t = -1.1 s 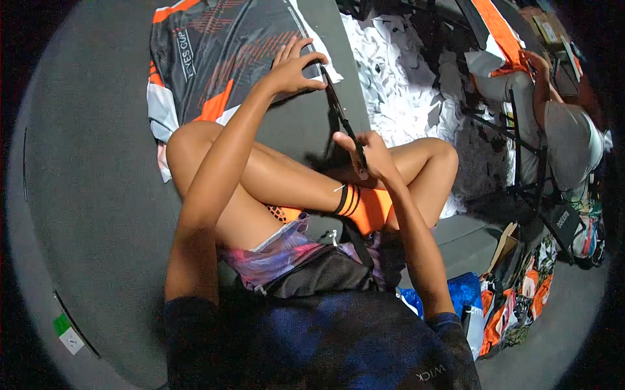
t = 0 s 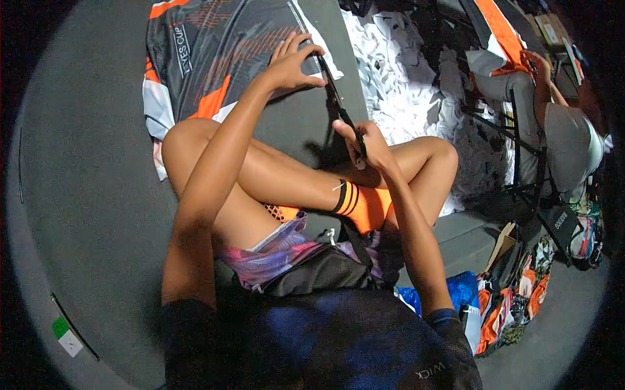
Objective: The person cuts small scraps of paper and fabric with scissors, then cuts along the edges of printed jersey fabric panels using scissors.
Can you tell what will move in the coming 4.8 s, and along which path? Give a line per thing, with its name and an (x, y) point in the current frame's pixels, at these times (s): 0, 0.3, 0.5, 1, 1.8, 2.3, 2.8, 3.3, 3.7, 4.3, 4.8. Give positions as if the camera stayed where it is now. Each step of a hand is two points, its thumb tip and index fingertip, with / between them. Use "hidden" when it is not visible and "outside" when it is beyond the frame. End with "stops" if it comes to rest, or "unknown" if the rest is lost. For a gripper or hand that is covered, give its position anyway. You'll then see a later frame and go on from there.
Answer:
large black scissors: (341, 110) (342, 111) (342, 111) (342, 111) (338, 100) (340, 100) (341, 102) (378, 138) (359, 117) (345, 100) (342, 93)
right hand: (336, 125)/(351, 150) (336, 126)/(352, 150) (336, 127)/(353, 152) (336, 130)/(354, 154) (332, 118)/(348, 142) (333, 117)/(349, 142) (336, 116)/(355, 147) (382, 153)/(380, 185) (356, 124)/(365, 157) (338, 112)/(353, 134) (336, 103)/(346, 125)

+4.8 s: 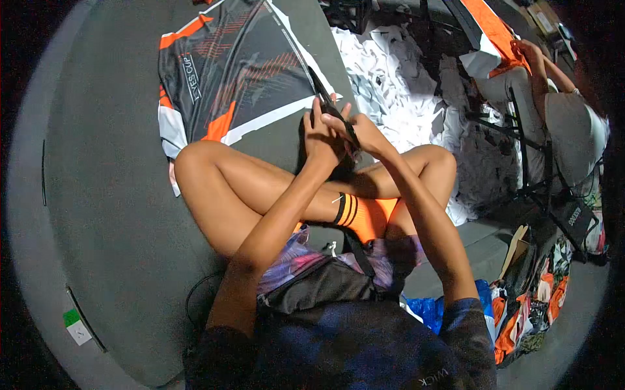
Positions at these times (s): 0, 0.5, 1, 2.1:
large black scissors: (333, 110) (332, 108) (330, 104) (328, 96)
right hand: (326, 120)/(342, 140) (326, 114)/(342, 138) (323, 111)/(341, 133) (318, 101)/(334, 121)

